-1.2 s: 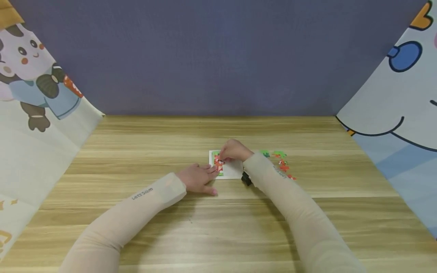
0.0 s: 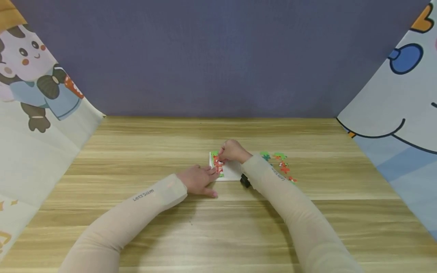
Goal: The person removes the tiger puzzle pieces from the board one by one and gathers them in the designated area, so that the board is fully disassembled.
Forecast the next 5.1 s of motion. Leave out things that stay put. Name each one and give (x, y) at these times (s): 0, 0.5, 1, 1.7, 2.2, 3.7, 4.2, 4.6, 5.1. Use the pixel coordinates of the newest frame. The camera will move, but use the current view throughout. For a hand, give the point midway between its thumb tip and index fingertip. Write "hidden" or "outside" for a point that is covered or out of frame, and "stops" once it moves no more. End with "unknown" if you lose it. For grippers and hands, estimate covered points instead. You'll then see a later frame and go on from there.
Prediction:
green and orange corner puzzle piece: (216, 155) (215, 155) (215, 155) (215, 152) (225, 153) (262, 149) (278, 147) (285, 147) (292, 149)
right hand: (221, 160) (221, 160) (219, 155) (219, 151) (228, 150) (266, 147) (283, 145) (291, 143) (299, 146)

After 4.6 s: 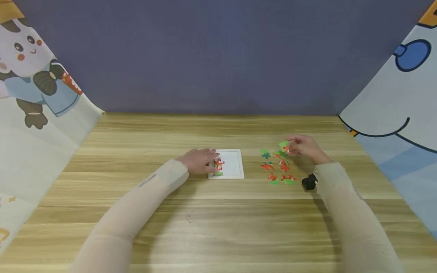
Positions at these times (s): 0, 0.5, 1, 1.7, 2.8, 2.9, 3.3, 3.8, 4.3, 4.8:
green and orange corner puzzle piece: (285, 146) (292, 148) (298, 150) (297, 153) stops
right hand: (291, 142) (300, 144) (305, 147) (305, 149) (300, 150) (296, 150) (271, 150) (243, 156) (227, 161) (224, 162)

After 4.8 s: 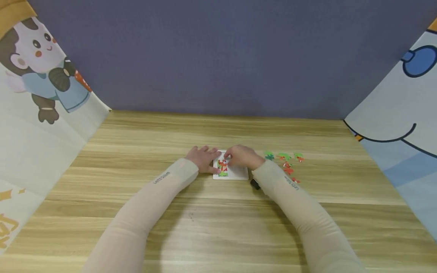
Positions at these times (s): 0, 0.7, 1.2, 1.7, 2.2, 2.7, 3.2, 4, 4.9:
orange and white edge puzzle piece: (223, 163) (223, 162) (223, 162) (223, 162) (226, 159) (232, 159) (242, 159) (258, 160) (279, 163)
right hand: (228, 162) (228, 165) (228, 163) (229, 162) (231, 158) (237, 157) (246, 156) (262, 157) (283, 159)

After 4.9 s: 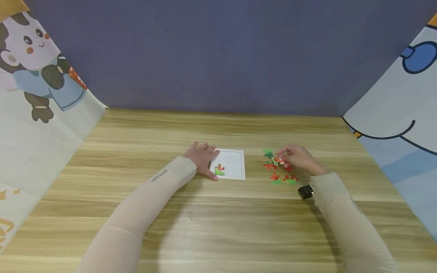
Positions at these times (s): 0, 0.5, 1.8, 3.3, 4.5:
orange and white edge puzzle piece: (278, 161) (287, 160) (303, 164) (303, 166) hidden
right hand: (282, 157) (292, 155) (309, 163) (308, 164) (262, 153)

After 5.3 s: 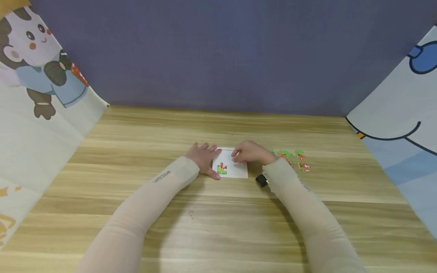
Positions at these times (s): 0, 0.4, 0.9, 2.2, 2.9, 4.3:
green-bottomed corner puzzle piece: (222, 169) (222, 169) (223, 169) (223, 169) (238, 167) (302, 173)
right hand: (235, 160) (228, 162) (226, 165) (227, 165) (240, 160) (306, 167)

